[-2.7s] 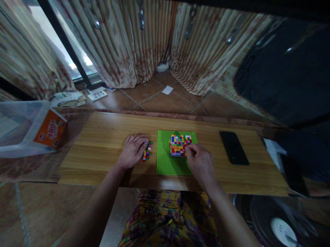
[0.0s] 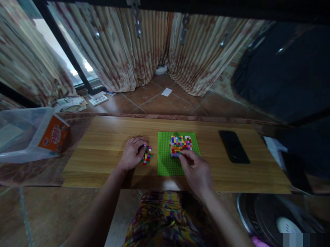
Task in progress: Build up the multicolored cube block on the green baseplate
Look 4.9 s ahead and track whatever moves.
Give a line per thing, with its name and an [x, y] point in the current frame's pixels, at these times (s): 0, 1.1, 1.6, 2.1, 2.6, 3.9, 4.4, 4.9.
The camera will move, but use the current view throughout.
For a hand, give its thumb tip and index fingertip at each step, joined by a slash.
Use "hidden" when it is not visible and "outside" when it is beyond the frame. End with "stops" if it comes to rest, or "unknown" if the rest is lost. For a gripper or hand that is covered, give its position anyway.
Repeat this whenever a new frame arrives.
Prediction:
small green brick: [179, 154] [186, 146] [187, 145] [186, 146] [188, 146] hidden hidden hidden
small pale pink brick: hidden hidden hidden hidden hidden [143, 144] [144, 143] [190, 150]
right hand: [181, 156]/[179, 154] [187, 147]/[186, 150] [189, 147]/[188, 152] [188, 146]/[187, 151] [190, 146]/[189, 153] [145, 144]/[141, 144] [146, 145]/[144, 147] [192, 153]/[189, 152]

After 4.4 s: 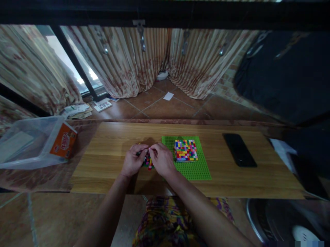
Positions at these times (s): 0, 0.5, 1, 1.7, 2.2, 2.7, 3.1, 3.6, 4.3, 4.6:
small pale pink brick: [148, 148] [195, 155] [192, 152] [193, 148] [192, 148] hidden hidden hidden hidden hidden
right hand: [150, 149]/[149, 152] [197, 157]/[194, 156] [194, 152]/[192, 153] [195, 149]/[196, 151] [194, 149]/[195, 151] [203, 153]/[199, 156] [156, 170]/[153, 170] [154, 168]/[153, 171] [152, 167]/[151, 170] [157, 165]/[154, 167]

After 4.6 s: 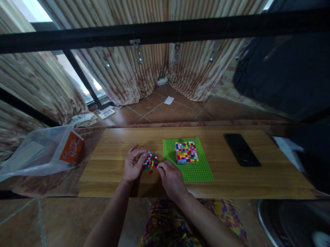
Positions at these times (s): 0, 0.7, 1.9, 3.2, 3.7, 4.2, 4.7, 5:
small toy brick: [157, 167] [158, 162] [193, 150] [194, 149] hidden hidden hidden hidden
small pink brick: hidden hidden [155, 162] [153, 159] [169, 173] [194, 212] [218, 179] [203, 156]
right hand: [159, 167]/[156, 170] [160, 164]/[155, 164] [195, 152]/[193, 152] [194, 149]/[194, 151] [195, 168]/[189, 165] [199, 214]/[190, 210] [222, 182]/[214, 178] [204, 157]/[201, 156]

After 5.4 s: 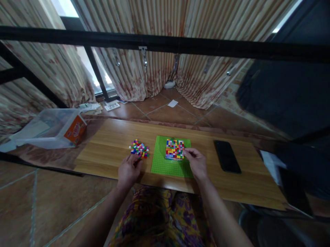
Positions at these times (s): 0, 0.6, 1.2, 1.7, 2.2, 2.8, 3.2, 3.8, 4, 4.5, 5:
small red brick: [141, 162] [143, 159] [156, 168] [165, 171] [176, 166] [183, 153] stops
left hand: [140, 161]/[139, 159] [142, 162]/[143, 160] [157, 167]/[155, 163] [166, 171]/[165, 167] [161, 170]/[163, 168] [155, 166]/[158, 166] stops
right hand: [183, 151]/[184, 152] [182, 151]/[184, 152] [165, 170]/[160, 164] [166, 174]/[161, 172] [178, 169]/[174, 167] [184, 154]/[183, 153] [184, 153]/[185, 154] [186, 155]/[185, 154] [184, 154]/[183, 153] stops

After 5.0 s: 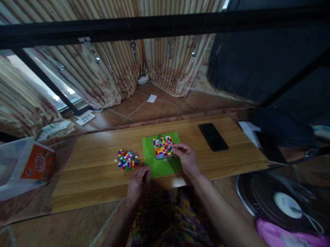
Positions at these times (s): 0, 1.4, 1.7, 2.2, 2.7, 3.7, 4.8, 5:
small light-colored brick: hidden [128, 165] [146, 162] [169, 148] stops
left hand: [149, 172]/[151, 170] [129, 167]/[130, 165] [146, 163]/[148, 162] [168, 149]/[171, 149] [169, 149]/[170, 148] [169, 155]/[173, 148] stops
right hand: [172, 148]/[173, 146] [182, 155]/[181, 157] stops

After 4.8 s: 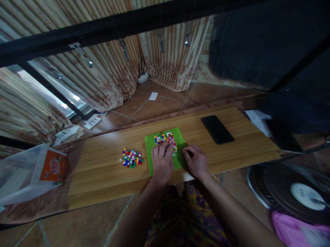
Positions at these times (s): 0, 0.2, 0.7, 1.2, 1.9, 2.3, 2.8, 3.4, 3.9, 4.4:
small plastic brick: hidden hidden hidden hidden [133, 159] [162, 150] [169, 146] stops
left hand: [170, 152]/[175, 144] [170, 152]/[175, 144] [171, 153]/[175, 144] [144, 166]/[145, 158] [134, 161]/[136, 158] [161, 153]/[166, 149] [168, 149]/[172, 147] stops

